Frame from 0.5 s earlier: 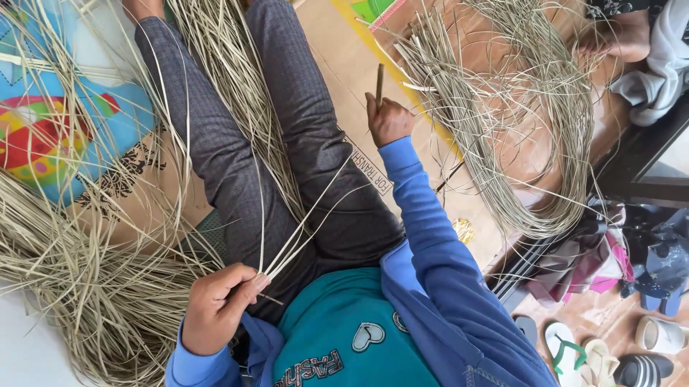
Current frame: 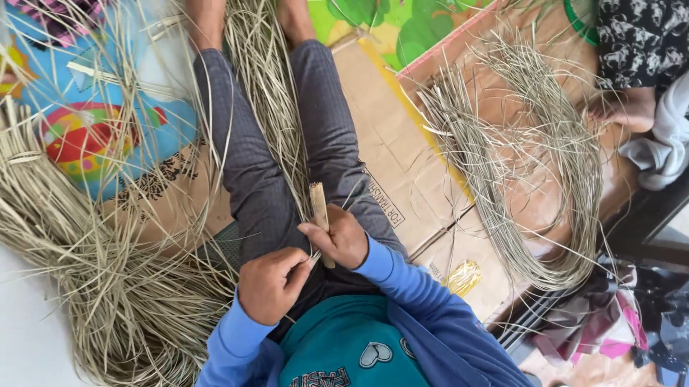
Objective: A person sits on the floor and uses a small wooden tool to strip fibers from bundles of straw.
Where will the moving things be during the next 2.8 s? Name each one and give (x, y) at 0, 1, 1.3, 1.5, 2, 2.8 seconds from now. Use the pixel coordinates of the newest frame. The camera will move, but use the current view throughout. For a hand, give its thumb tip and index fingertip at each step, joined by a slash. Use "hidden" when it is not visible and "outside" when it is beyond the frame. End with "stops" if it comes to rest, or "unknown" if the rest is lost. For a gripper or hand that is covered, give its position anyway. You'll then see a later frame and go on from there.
small flat wooden stick tool: (321, 221) (426, 151) (349, 219) (341, 222) (373, 157) (381, 199)
small bunch of straw strands: (313, 258) (260, 232) (315, 241) (319, 244) (289, 243) (297, 217)
left hand: (308, 265)/(303, 268) (254, 261)/(256, 266) (315, 244)/(312, 254) (318, 243)/(314, 253) (263, 262)/(267, 273) (294, 231)/(291, 239)
right hand: (305, 229)/(317, 241) (409, 143)/(398, 147) (340, 216)/(324, 229) (324, 221)/(323, 241) (353, 161)/(372, 182) (373, 191)/(354, 215)

